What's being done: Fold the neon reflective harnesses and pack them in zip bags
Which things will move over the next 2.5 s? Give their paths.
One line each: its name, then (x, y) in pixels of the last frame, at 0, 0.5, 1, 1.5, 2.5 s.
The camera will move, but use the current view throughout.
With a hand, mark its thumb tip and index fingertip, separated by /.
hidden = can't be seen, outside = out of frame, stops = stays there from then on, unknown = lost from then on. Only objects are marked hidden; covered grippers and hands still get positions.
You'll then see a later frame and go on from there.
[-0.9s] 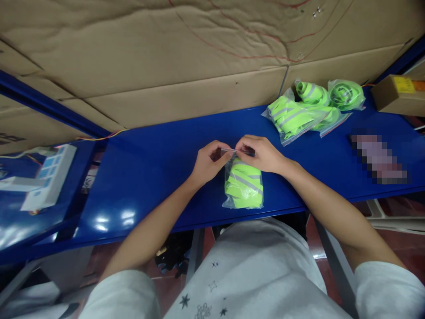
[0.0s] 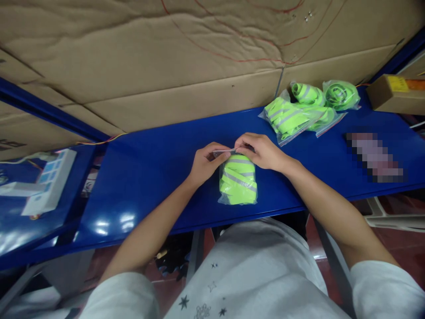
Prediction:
left hand: (231, 155)/(230, 151) (224, 148)/(227, 149) (219, 142)/(224, 145) (221, 145)/(224, 146) (220, 151)/(230, 154)
right hand: (237, 150)/(237, 152) (241, 147)/(241, 148) (238, 140)/(241, 145) (240, 143)/(235, 142) (238, 149)/(237, 153)

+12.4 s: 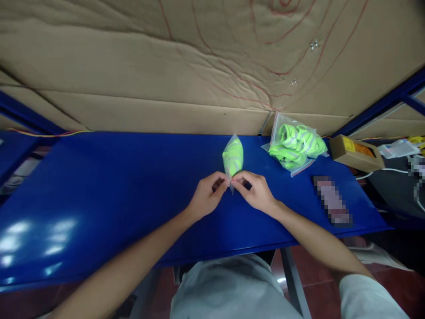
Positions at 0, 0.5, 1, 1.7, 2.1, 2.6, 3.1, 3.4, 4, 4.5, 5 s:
clear plastic zip bag: (233, 159) (226, 157) (234, 168) (226, 170) (230, 178) (190, 147) (182, 133) (217, 143) (393, 130) (333, 137) (326, 140)
neon reflective harness with black buckle: (233, 157) (231, 154) (235, 165) (229, 167) (234, 174) (254, 155) (224, 153) (212, 147) stops
left hand: (229, 182)/(228, 185) (208, 166)/(207, 170) (206, 156)/(212, 155) (209, 163)/(202, 159) (218, 171)/(210, 165) (166, 140)/(160, 146) (164, 141)/(166, 141) (196, 155)/(190, 157) (242, 196)/(240, 192) (245, 195)/(241, 196) (241, 202)/(239, 203)
right hand: (232, 183)/(232, 185) (246, 171)/(246, 173) (258, 159)/(261, 163) (242, 177)/(242, 163) (241, 183)/(239, 170) (258, 155)/(258, 148) (229, 147)/(232, 143) (259, 147)/(245, 136) (399, 145)/(400, 142) (343, 147)/(349, 138) (331, 134)/(333, 130)

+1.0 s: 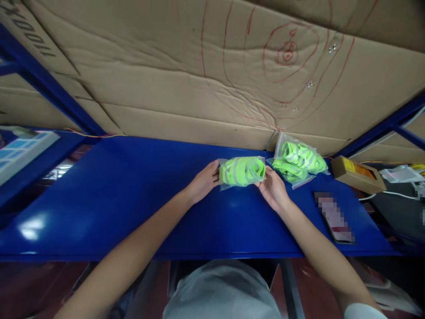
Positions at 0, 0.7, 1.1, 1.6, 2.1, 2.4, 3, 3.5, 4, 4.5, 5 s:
clear plastic zip bag: (242, 172) (236, 173) (240, 180) (208, 151) (203, 140) (230, 149) (382, 151) (331, 154) (324, 156) (209, 205) (202, 192)
neon reflective harness with black buckle: (242, 171) (237, 173) (241, 179) (260, 164) (233, 161) (223, 155) stops
left hand: (219, 160)/(223, 161) (221, 166)/(214, 163) (228, 173)/(221, 169) (188, 144)/(182, 149) (186, 145)/(187, 146) (212, 158)/(207, 160) (248, 197)/(245, 195) (250, 196)/(246, 198) (246, 201)/(244, 203) (212, 196)/(212, 194) (212, 207)/(213, 188)
right hand: (263, 166)/(265, 171) (248, 181)/(248, 170) (247, 186)/(245, 176) (263, 164)/(263, 159) (238, 155)/(241, 153) (264, 154)/(253, 146) (390, 165)/(392, 162) (341, 164)/(347, 157) (329, 151)/(332, 149) (236, 215)/(216, 211) (224, 242)/(211, 216)

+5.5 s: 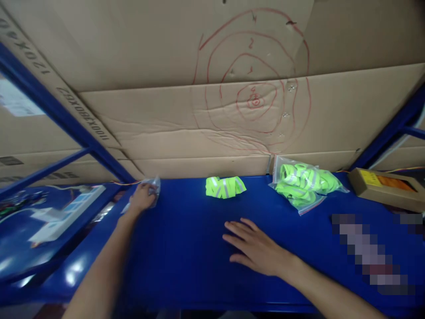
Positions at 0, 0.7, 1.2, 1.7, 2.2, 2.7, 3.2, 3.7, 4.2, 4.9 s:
neon reflective harness with black buckle: (224, 187) (224, 187) (224, 187) (227, 188) (221, 213) (229, 207) (215, 206) (216, 231) (226, 224) (215, 214)
left hand: (154, 193)/(156, 189) (210, 213)/(218, 211) (206, 205)/(212, 197) (225, 196)/(224, 184) (213, 195)/(229, 204) (225, 223)/(226, 207) (204, 199)/(214, 200) (215, 212)/(218, 234) (217, 220)/(218, 213) (218, 232)/(222, 214)
right hand: (234, 256)/(224, 234) (282, 188)/(287, 171) (265, 199)/(263, 184) (249, 214)/(244, 199) (235, 225)/(232, 207) (238, 227)/(229, 220) (250, 213)/(243, 204) (238, 230)/(235, 217) (247, 207)/(240, 209) (237, 230)/(229, 218)

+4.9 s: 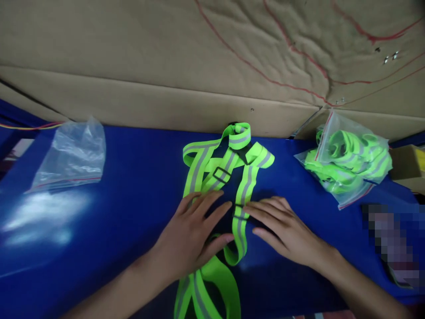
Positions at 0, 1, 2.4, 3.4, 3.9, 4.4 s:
neon reflective harness with black buckle: (219, 204) (215, 203) (191, 214) (184, 234) (230, 220) (266, 212)
right hand: (254, 231)/(242, 212) (310, 178)/(307, 169) (399, 246)/(405, 219) (246, 240)/(244, 208) (320, 220)/(315, 206) (397, 180)/(385, 203)

